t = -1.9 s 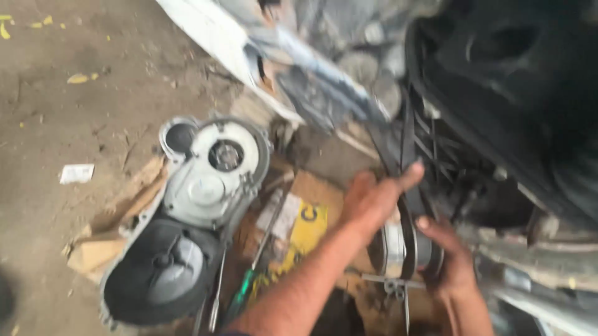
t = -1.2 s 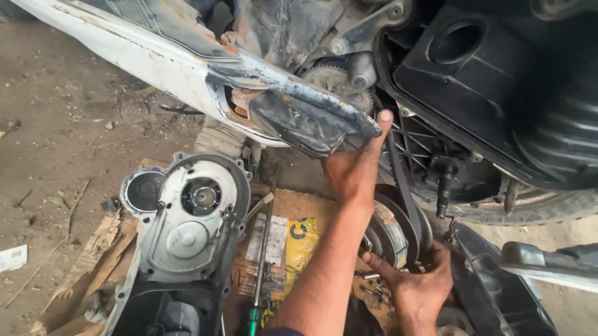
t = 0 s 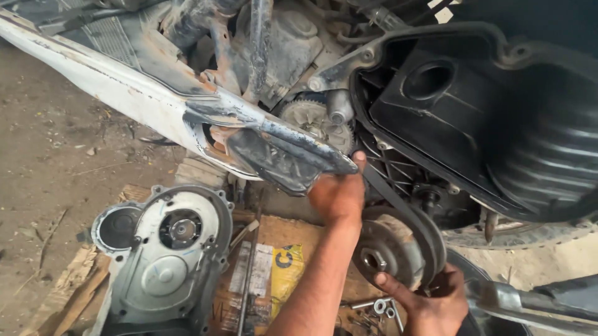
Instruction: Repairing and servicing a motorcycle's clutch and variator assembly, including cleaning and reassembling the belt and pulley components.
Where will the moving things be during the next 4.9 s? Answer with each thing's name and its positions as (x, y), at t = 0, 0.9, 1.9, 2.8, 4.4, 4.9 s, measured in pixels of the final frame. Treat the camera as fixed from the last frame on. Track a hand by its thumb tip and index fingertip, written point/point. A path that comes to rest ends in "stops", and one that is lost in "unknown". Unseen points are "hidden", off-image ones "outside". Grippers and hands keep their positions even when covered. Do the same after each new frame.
clutch pulley assembly: (397, 250) (402, 251) (420, 253) (404, 254) (401, 250) (406, 255)
black drive belt: (397, 201) (405, 193) (434, 203) (450, 223) (420, 209) (426, 212)
left hand: (363, 154)/(348, 170) (384, 204)/(408, 211) (399, 199)/(409, 210) (380, 199)/(386, 201) (377, 211)/(383, 206) (384, 209)/(397, 210)
right hand: (382, 272)/(424, 264) (425, 283)/(466, 266) (417, 314)/(453, 293) (408, 295)/(424, 294) unknown

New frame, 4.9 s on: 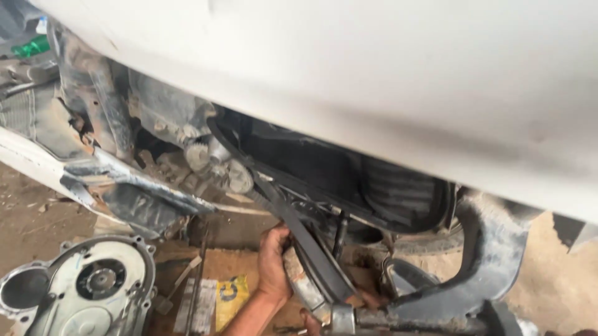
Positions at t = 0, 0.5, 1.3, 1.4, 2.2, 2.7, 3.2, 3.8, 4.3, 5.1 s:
clutch pulley assembly: (316, 275) (329, 271) (322, 261) (313, 260) (315, 236) (322, 225) (341, 221) stops
black drive belt: (299, 233) (300, 225) (267, 210) (254, 202) (231, 200) (259, 207) (269, 204) stops
left hand: (282, 232)/(297, 231) (282, 237)/(301, 237) (277, 205)/(251, 212) (268, 199)/(240, 209) (252, 185)/(255, 219) (253, 205)/(265, 214) (258, 227)/(278, 235) (265, 313)/(263, 304) outside (253, 325)/outside

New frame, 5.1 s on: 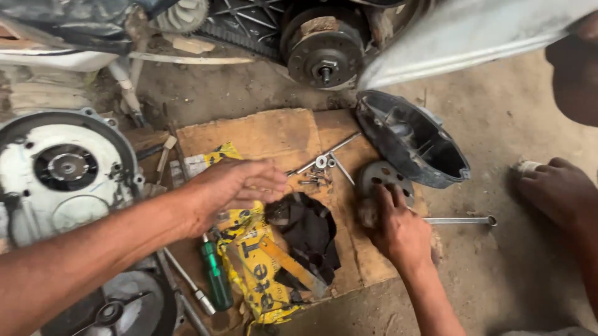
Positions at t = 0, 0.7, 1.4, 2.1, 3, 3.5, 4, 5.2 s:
stained rag: (372, 215) (378, 184) (349, 247) (337, 224) (373, 219) (366, 217) (442, 206) (392, 222)
clutch bell with holes: (383, 181) (387, 173) (297, 193) (239, 202) (281, 180) (312, 200) (343, 200) (326, 181)
left hand: (272, 162)/(284, 184) (239, 170)/(249, 191) (240, 129)/(329, 169) (212, 177)/(245, 167) (259, 153)/(285, 153) (297, 176)/(314, 173) (354, 173)/(348, 173) (336, 167)/(328, 149)
right hand: (364, 217)/(380, 185) (379, 203)/(404, 167) (350, 198)/(346, 184) (326, 199)/(348, 162) (404, 224)/(394, 209) (390, 216)/(402, 190) (459, 175)/(454, 169) (419, 214)/(410, 192)

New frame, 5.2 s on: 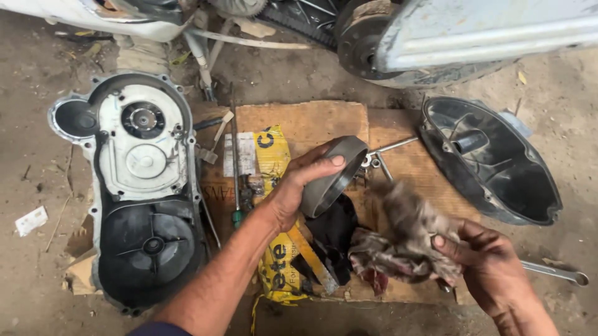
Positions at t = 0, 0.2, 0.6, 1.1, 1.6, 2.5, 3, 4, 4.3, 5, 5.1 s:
stained rag: (404, 238) (449, 228) (353, 196) (359, 237) (415, 226) (420, 214) stops
clutch bell with holes: (334, 175) (317, 172) (314, 186) (348, 173) (329, 172) (304, 170) (312, 189) (325, 201) (332, 191) (346, 155) (345, 162)
orange hacksaw blade: (312, 258) (312, 258) (312, 258) (312, 258) (312, 258) (306, 250) (347, 251) (352, 229) (370, 193) (369, 188) (357, 205)
left hand: (336, 161)/(344, 143) (314, 145)/(331, 157) (321, 153)/(334, 166) (364, 173)/(369, 147) (332, 156)/(341, 145) (295, 142)/(315, 152) (309, 157)/(328, 171) (323, 194)/(334, 177) (315, 171)/(339, 169) (344, 159)/(340, 128) (346, 171)/(341, 141)
right hand: (447, 239)/(446, 213) (495, 218)/(477, 210) (364, 198)/(340, 169) (363, 215)/(345, 195) (434, 220)/(437, 194) (315, 256)/(322, 245) (362, 267)/(357, 248) (368, 231)/(360, 221) (378, 217)/(374, 192) (370, 207)/(359, 177) (367, 208)/(359, 188)

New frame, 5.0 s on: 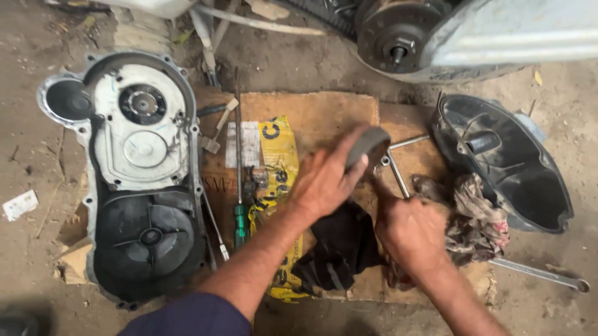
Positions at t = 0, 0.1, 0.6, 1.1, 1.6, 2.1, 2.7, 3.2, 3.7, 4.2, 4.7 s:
clutch bell with holes: (366, 154) (366, 162) (346, 174) (355, 158) (352, 173) (339, 177) (346, 182) (343, 172) (340, 172) (329, 179) (324, 175)
orange hacksaw blade: (378, 187) (365, 202) hidden hidden hidden (354, 199) (350, 202) (347, 204) (340, 208) (333, 211) (329, 207)
left hand: (364, 158)/(360, 125) (367, 171)/(362, 139) (362, 161)/(342, 140) (363, 148)/(356, 127) (353, 164)/(342, 155) (369, 158)/(351, 159) (348, 189)/(336, 190) (346, 175)/(322, 165) (351, 176)/(334, 155) (320, 186)/(318, 189) (306, 172)/(309, 177)
right hand: (386, 208)/(375, 176) (382, 209)/(374, 188) (381, 216)/(378, 192) (381, 202)/(381, 161) (368, 212)/(369, 182) (361, 222)/(357, 191) (370, 215)/(370, 187) (365, 214)/(356, 190) (366, 203)/(367, 187) (352, 217)/(345, 194) (356, 215)/(334, 188)

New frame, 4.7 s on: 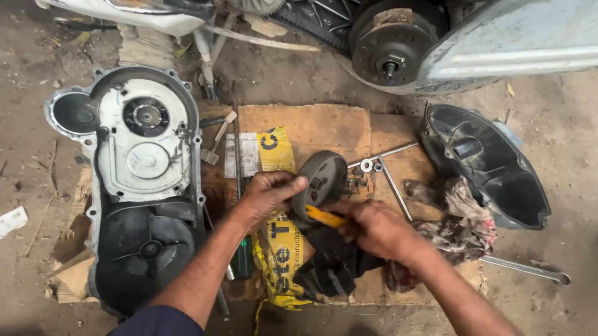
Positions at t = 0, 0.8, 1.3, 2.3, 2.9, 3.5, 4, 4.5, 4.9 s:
stained rag: (458, 229) (458, 229) (458, 229) (440, 256) (426, 226) (336, 244) (331, 253) (331, 245) (323, 256)
clutch bell with holes: (320, 187) (319, 190) (293, 151) (299, 158) (311, 172) (332, 171) (331, 178) (297, 158) (297, 168)
orange hacksaw blade: (325, 217) (328, 210) (402, 190) (294, 265) stops
T-handle socket wrench: (397, 194) (397, 194) (397, 194) (410, 192) (419, 225) (418, 188) (386, 199) (446, 232) (446, 232)
left hand: (302, 183)/(304, 189) (308, 187)/(306, 194) (282, 184)/(290, 161) (309, 195)/(278, 130) (324, 211)/(285, 134) (339, 214)/(314, 120) (338, 214)/(312, 128) (260, 150)/(302, 138) (266, 146)/(299, 141)
right hand: (351, 225)/(329, 199) (359, 215)/(351, 195) (417, 216)/(418, 198) (424, 204)/(418, 184) (443, 237)/(441, 213) (445, 225)/(444, 211) (422, 224)/(412, 215) (372, 244)/(392, 212) (333, 270)/(306, 248)

